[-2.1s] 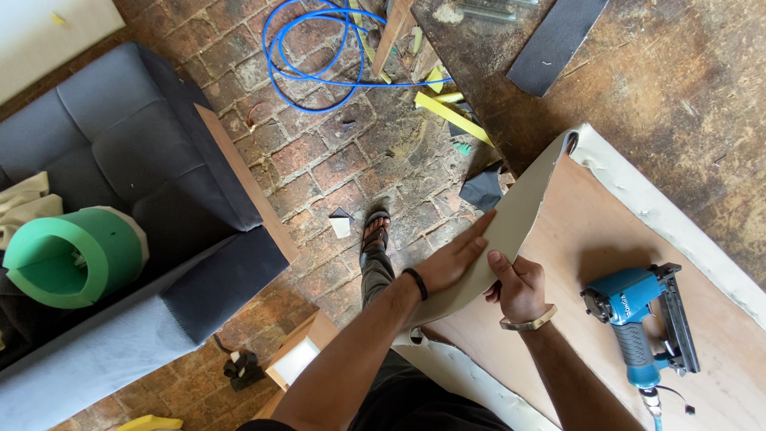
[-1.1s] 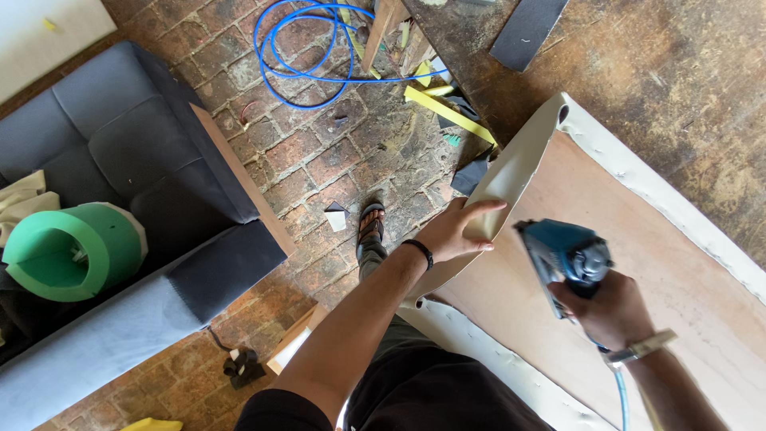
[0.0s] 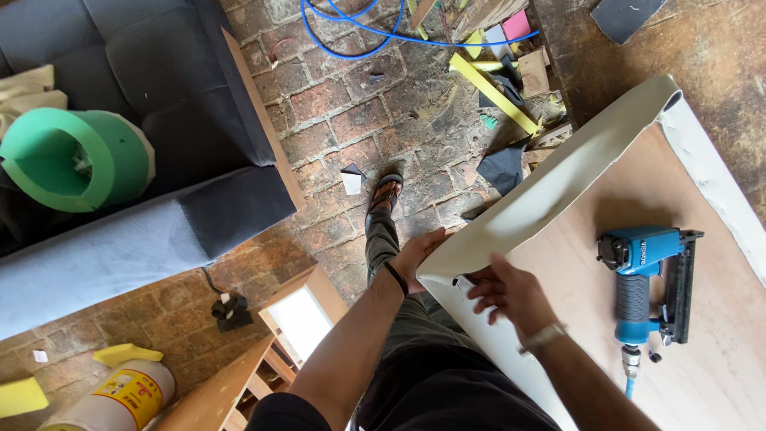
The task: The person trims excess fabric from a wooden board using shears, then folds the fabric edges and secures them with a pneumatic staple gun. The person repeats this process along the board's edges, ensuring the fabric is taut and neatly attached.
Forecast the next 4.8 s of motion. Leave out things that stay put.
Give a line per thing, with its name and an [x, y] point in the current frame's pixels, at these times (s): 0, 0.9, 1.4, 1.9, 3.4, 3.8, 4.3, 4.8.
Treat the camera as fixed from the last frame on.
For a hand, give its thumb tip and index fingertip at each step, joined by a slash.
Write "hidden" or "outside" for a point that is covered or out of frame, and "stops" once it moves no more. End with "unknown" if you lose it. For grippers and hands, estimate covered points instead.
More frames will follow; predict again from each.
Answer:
blue pneumatic staple gun: [644, 273] [644, 273] [644, 273] [644, 273] [502, 328] [524, 314] [625, 285] [625, 285]
wooden board wrapped in cream fabric: [616, 281] [611, 285] [612, 291] [600, 283] [605, 298] [609, 293] [613, 276] [609, 276]
left hand: [443, 231]/[466, 240] [454, 288]/[461, 231] [451, 281]/[455, 246] [438, 249]/[454, 235] [454, 287]/[456, 241] [452, 285]/[455, 239] [464, 224]/[478, 241] [487, 223]/[506, 214]
right hand: [499, 256]/[476, 281] [480, 254]/[482, 283] [467, 268]/[462, 305] [462, 277]/[466, 298] [501, 347]/[509, 324] [529, 341]/[540, 306] [543, 289]/[554, 266] [520, 254]/[506, 269]

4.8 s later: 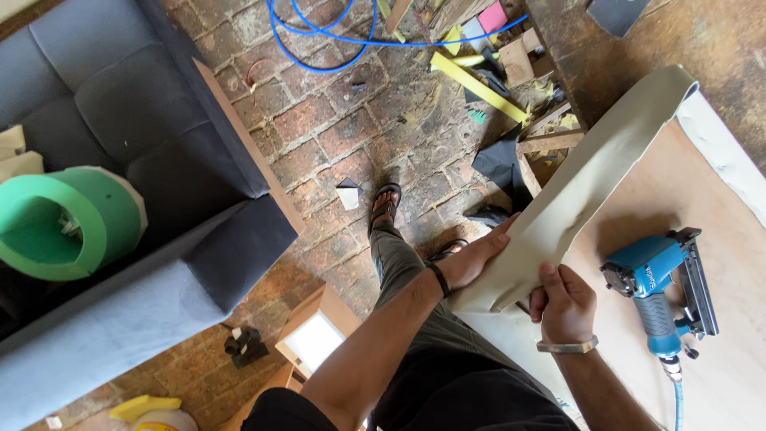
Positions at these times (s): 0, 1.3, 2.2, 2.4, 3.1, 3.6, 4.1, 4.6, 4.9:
blue pneumatic staple gun: [658, 283] [655, 269] [539, 303] [524, 326] [703, 306] [675, 334] stops
wooden board wrapped in cream fabric: [640, 275] [685, 295] [669, 296] [669, 303] [687, 302] [621, 351] [614, 310] [619, 279] [630, 279]
left hand: [505, 234]/[520, 220] [543, 266]/[549, 196] [513, 251]/[518, 204] [522, 251]/[531, 202] [571, 205]/[552, 206] [491, 296]/[489, 283] [496, 229]/[518, 248] [565, 188]/[563, 154] [563, 191]/[574, 166]
right hand: [545, 263]/[531, 279] [617, 299]/[680, 270] [542, 336]/[554, 321] [529, 350]/[533, 324] [663, 337]/[715, 320] [668, 360]/[715, 351] [563, 206]/[559, 232] [572, 210]/[567, 229] [581, 192]/[584, 197]

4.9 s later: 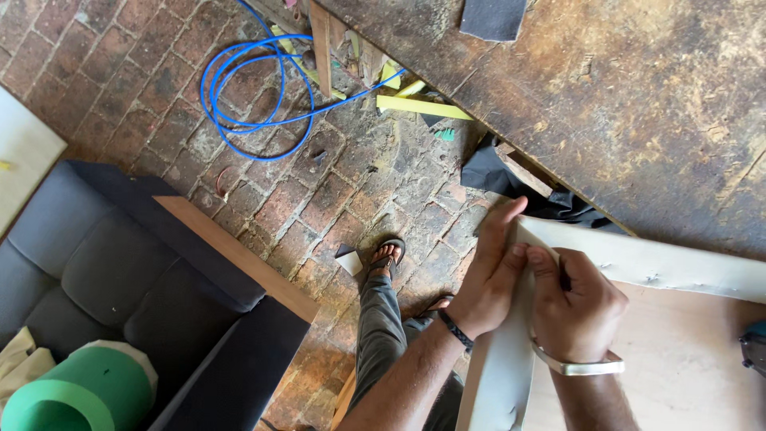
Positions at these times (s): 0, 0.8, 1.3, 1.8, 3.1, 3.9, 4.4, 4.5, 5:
blue pneumatic staple gun: [754, 347] [754, 347] outside [634, 293] [727, 310] [727, 310] [727, 310] [727, 310] [648, 317]
wooden board wrapped in cream fabric: [646, 347] [632, 352] [650, 366] [621, 386] [621, 390] [639, 376] [677, 427] [669, 417] outside
left hand: [520, 244]/[523, 207] [540, 235]/[530, 217] [541, 231]/[530, 215] [547, 234]/[532, 217] [474, 331]/[505, 340] [486, 314]/[514, 314] [546, 297]/[505, 229] stops
right hand: [539, 243]/[548, 245] [568, 271]/[565, 279] [640, 360]/[652, 370] [607, 334]/[642, 360] [524, 316]/[537, 326] [566, 273]/[560, 298] [624, 289]/[632, 310] [664, 314]/[714, 319] [636, 353]/[651, 354]

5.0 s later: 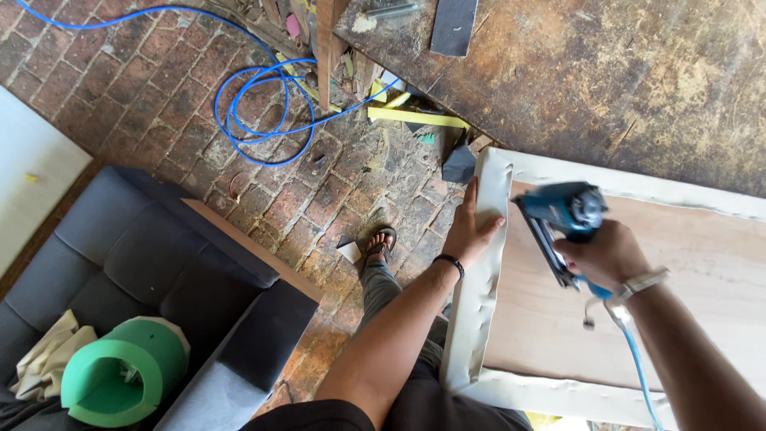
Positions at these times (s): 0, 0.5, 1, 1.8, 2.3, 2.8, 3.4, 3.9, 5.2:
blue pneumatic staple gun: [563, 221] [545, 242] [536, 293] [556, 307] [582, 286] [637, 241] [748, 108] [659, 76] [676, 122]
wooden board wrapped in cream fabric: [616, 293] [614, 291] [621, 280] [628, 259] [692, 193] [665, 185] [730, 199] stops
strip of metal staples: hidden hidden hidden hidden hidden hidden hidden outside [627, 34]
left hand: [504, 221]/[469, 177] [507, 258]/[471, 199] [495, 325]/[459, 240] [485, 316]/[456, 230] [527, 145]/[499, 102] [534, 162]/[534, 111] [668, 99]/[690, 54] [414, 25]/[419, 8] [635, 20]/[645, 27]
right hand: [558, 247]/[570, 250] [542, 262]/[547, 264] [536, 318]/[560, 324] [544, 326]/[560, 340] [561, 299]/[566, 317] [605, 250]/[603, 267] [723, 111]/[708, 85] [647, 96]/[640, 77] [646, 149]/[660, 121]

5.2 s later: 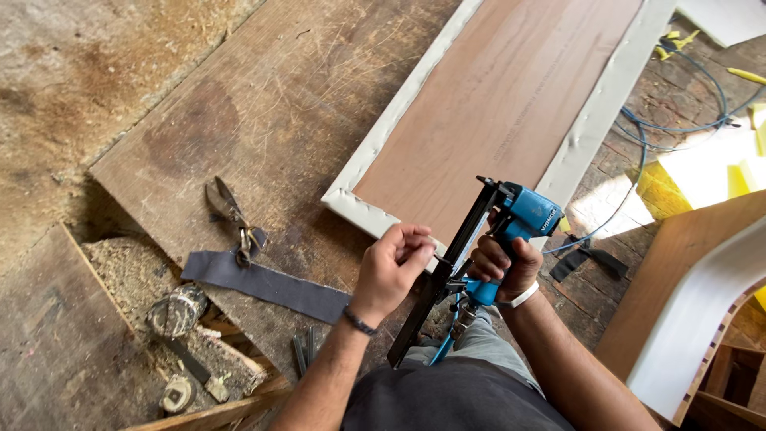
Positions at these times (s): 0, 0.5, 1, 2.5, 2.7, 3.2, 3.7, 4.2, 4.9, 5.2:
blue pneumatic staple gun: [509, 227] [525, 225] [523, 225] [618, 149] [701, 123] outside outside outside outside outside
large metal shears: [235, 220] [235, 220] [235, 220] [302, 171] [467, 150] [631, 34] outside outside outside outside
left hand: [430, 251]/[429, 236] [454, 225]/[477, 244] [432, 217]/[433, 220] [360, 223]/[356, 219] [471, 188]/[473, 183] [632, 66]/[628, 71] outside outside outside outside
right hand: [522, 242]/[493, 217] [530, 244]/[503, 218] [510, 257]/[507, 251] [617, 174]/[620, 173] [698, 152]/[700, 158] outside outside outside outside outside

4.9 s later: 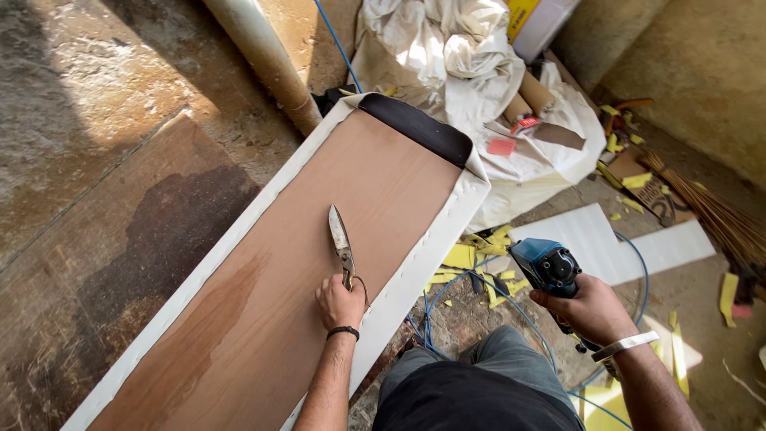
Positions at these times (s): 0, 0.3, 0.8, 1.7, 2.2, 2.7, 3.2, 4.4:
blue pneumatic staple gun: [547, 267] [526, 191] [514, 143] [465, 232] [452, 262] [464, 278] [444, 271] [440, 271]
wooden board wrapped in cream fabric: [287, 269] [287, 269] [287, 269] [287, 269] [287, 269] [384, 313] [358, 326] [392, 326]
large metal shears: [345, 251] [349, 251] [409, 360] [409, 360] [409, 360] [409, 360] [409, 360] [342, 303]
left hand: [355, 280]/[347, 283] [371, 281]/[352, 268] [489, 183]/[476, 168] [568, 258]/[559, 241] [590, 323]/[558, 293] [591, 343]/[565, 379] [584, 335]/[567, 357] [580, 313]/[580, 318]
right hand: [532, 296]/[551, 303] [525, 213]/[549, 216] [532, 156]/[523, 131] [492, 225]/[456, 233] [464, 250]/[447, 276] [487, 260]/[462, 293] [460, 248]/[465, 283] [335, 293]/[336, 307]

